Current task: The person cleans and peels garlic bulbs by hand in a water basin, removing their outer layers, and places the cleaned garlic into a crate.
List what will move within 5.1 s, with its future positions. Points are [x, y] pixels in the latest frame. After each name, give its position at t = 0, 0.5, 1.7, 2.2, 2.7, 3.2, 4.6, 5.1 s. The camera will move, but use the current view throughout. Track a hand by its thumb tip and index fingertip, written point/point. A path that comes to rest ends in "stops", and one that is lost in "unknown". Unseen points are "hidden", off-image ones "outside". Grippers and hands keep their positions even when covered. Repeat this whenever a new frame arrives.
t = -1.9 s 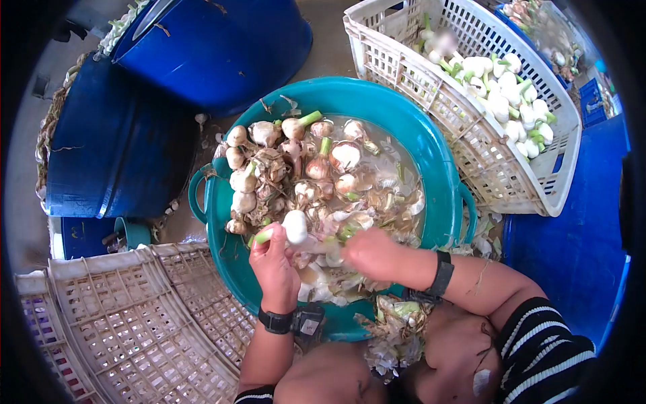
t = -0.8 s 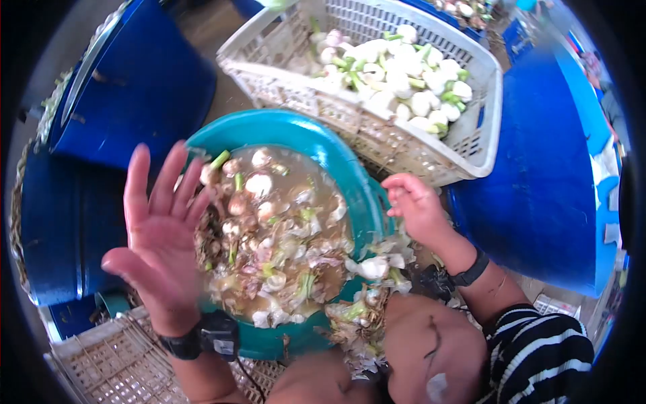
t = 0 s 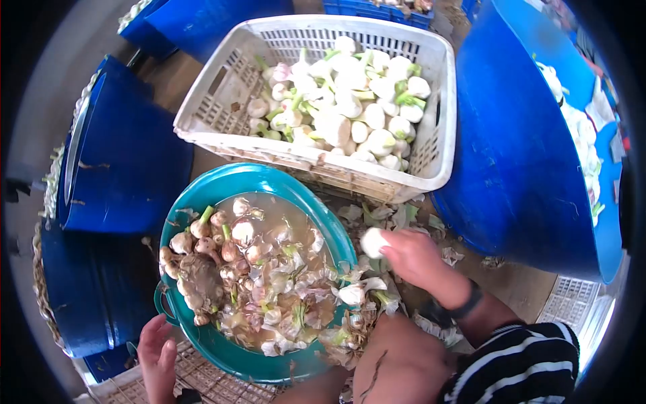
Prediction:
garlic bulb: [243, 232] [243, 232] [251, 299] [216, 300] [232, 304] [152, 193] hidden hidden
garlic bulb: [229, 251] [229, 251] [229, 251] [229, 251] [229, 251] hidden [244, 312] [210, 321]
left hand: [173, 340]/[160, 315] [213, 321]/[194, 301] [240, 303]/[226, 285] [193, 313]/[190, 310] [215, 317]/[199, 320] [146, 376]/[145, 287] [244, 322]/[213, 295] [202, 314]/[212, 304]
right hand: [386, 245]/[388, 239] [212, 237]/[212, 216] [230, 294]/[236, 293] [229, 239]/[224, 239] [233, 303]/[244, 298] [243, 250]/[228, 230] [232, 283]/[237, 292] [224, 262]/[216, 266]

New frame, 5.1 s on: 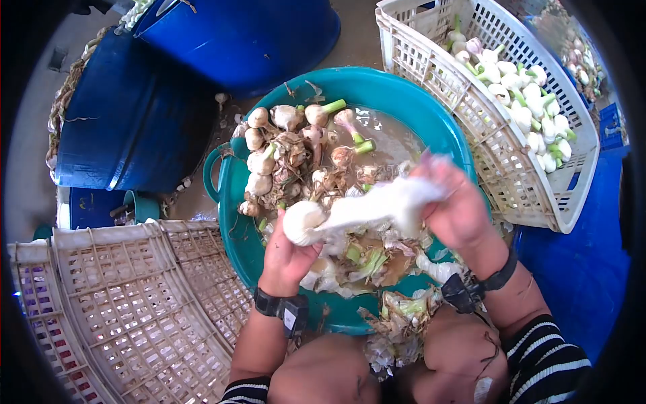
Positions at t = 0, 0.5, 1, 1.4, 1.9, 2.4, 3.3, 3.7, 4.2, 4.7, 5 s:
garlic bulb: [305, 222] [307, 192] hidden hidden hidden hidden hidden hidden hidden hidden hidden
garlic bulb: [341, 156] [341, 156] [305, 201] [314, 220] [335, 227] [284, 219] hidden hidden hidden hidden hidden
garlic bulb: hidden hidden hidden hidden hidden hidden [307, 217] [316, 227] [323, 207] [302, 185] [514, 76]
left hand: [279, 207]/[301, 201] [258, 186]/[297, 170] [283, 179]/[310, 186] [302, 196]/[318, 193] [339, 242]/[344, 207] [258, 204]/[283, 201] [282, 199]/[295, 200] [287, 204]/[316, 194] [304, 212]/[309, 204] [233, 205]/[282, 177] [328, 183]/[318, 173]
right hand: [432, 170]/[405, 167] [359, 181]/[363, 169] [331, 195]/[339, 190] [332, 211]/[331, 222] [343, 198]/[340, 208] [376, 255]/[376, 246] [333, 224]/[334, 220] [329, 214]/[329, 223] [342, 199]/[326, 207] [373, 234]/[377, 225] [344, 198]/[352, 182]

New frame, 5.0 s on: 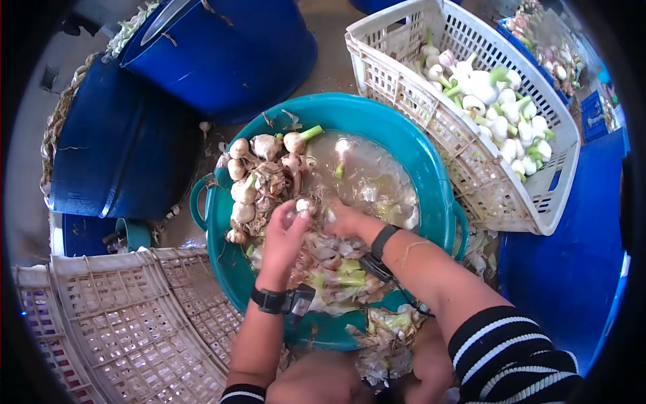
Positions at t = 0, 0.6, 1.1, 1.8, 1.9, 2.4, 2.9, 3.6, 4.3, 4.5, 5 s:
garlic bulb: hidden [332, 252] [308, 253] [323, 260] [341, 259] [270, 259] hidden hidden hidden hidden hidden
garlic bulb: [343, 147] [343, 147] [343, 147] [343, 147] [343, 147] [343, 147] [343, 147] [286, 244] [307, 226] [251, 236] [286, 244]
left hand: [305, 211]/[296, 201] [314, 253]/[302, 230] [297, 237]/[308, 229] [332, 264]/[326, 238] [330, 264]/[341, 249] [244, 244]/[255, 243] [238, 244]/[263, 232] [265, 221]/[280, 217] [297, 254]/[295, 227] [244, 237]/[257, 231] [260, 231]/[277, 229]
right hand: [325, 221]/[333, 205] [339, 257]/[326, 245] [316, 256]/[321, 254] [338, 241]/[335, 245] [343, 236]/[337, 243] [375, 273]/[366, 263] [496, 129]/[413, 116] [296, 252]/[309, 250] [311, 220]/[304, 229] [334, 224]/[324, 234] [309, 248]/[306, 223]

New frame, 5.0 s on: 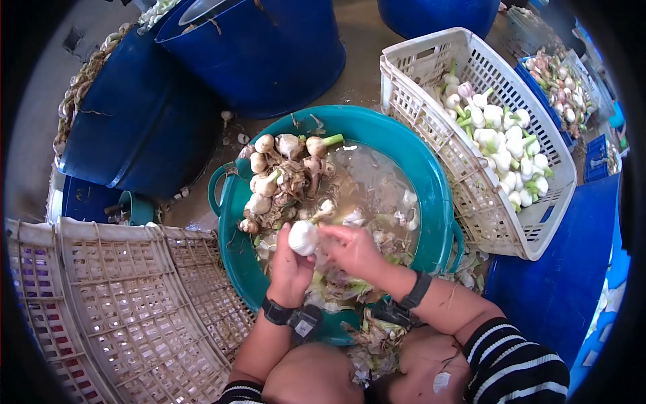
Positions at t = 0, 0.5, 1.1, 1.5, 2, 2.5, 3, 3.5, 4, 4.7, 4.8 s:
garlic bulb: [303, 237] [509, 88] hidden hidden hidden hidden hidden hidden hidden hidden hidden
garlic bulb: hidden hidden [325, 234] [323, 242] [299, 219] [295, 235] [308, 230] [550, 153] hidden hidden hidden
garlic bulb: hidden hidden hidden hidden hidden hidden hidden hidden [328, 203] [322, 237] [318, 236]
left hand: [280, 223]/[296, 223] [323, 220]/[311, 212] [315, 218]/[329, 223] [317, 223]/[327, 220] [289, 225]/[294, 215] [280, 228]/[293, 224] [291, 224]/[304, 223] [334, 253]/[321, 231] [324, 236]/[313, 208] [313, 229]/[319, 214] [324, 241]/[321, 220]
right hand: [325, 244]/[324, 222] [340, 231]/[335, 229] [333, 247]/[341, 250] [339, 232]/[338, 235] [363, 216]/[351, 218] [340, 237]/[361, 229] [336, 224]/[329, 224] [348, 308]/[341, 295] [343, 219]/[341, 215] [340, 245]/[342, 247] [343, 246]/[345, 244]

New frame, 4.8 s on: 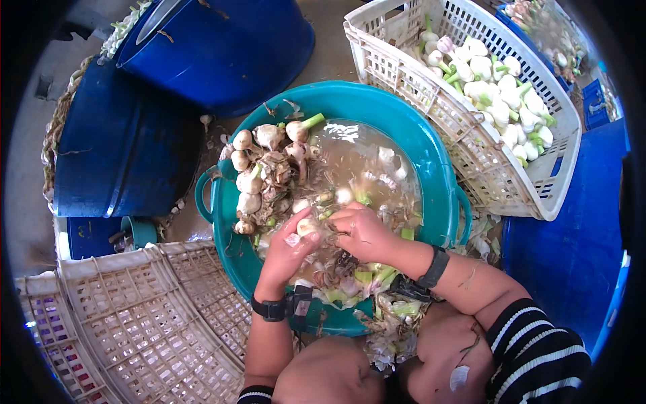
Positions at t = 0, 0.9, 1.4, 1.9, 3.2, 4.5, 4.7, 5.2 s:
garlic bulb: hidden hidden [302, 233] [308, 241] [522, 2] hidden hidden hidden
garlic bulb: hidden hidden hidden hidden hidden [292, 231] [273, 239] [511, 64]
left hand: [315, 232]/[310, 209] [306, 251]/[301, 228] [276, 223]/[300, 213] [303, 232]/[305, 212] [312, 242]/[286, 186] [285, 231]/[288, 221] [265, 234]/[275, 228] [305, 220]/[280, 185]
right hand: [338, 234]/[340, 231] [377, 197]/[369, 188] [307, 213]/[313, 201] [331, 241]/[331, 240] [334, 178]/[328, 173] [323, 221]/[311, 221] [359, 196]/[342, 191] [320, 215]/[316, 205]

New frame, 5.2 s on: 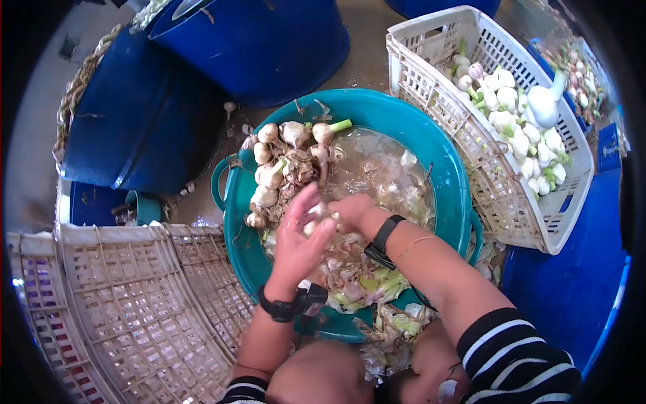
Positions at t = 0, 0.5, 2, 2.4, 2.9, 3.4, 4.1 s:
garlic bulb: hidden hidden [316, 215] [311, 242] [314, 239] [318, 234] [329, 233]
left hand: [330, 222]/[308, 184] [305, 232]/[303, 236] [310, 226]/[297, 214] [309, 233]/[317, 226] [324, 250]/[311, 223] [326, 247]/[310, 217] [331, 255]/[302, 214]
right hand: [335, 219]/[332, 209] [323, 253]/[326, 250] [334, 229]/[338, 228] [323, 244]/[333, 252] [353, 232]/[354, 223] [339, 226]/[338, 213] [334, 238]/[328, 220]

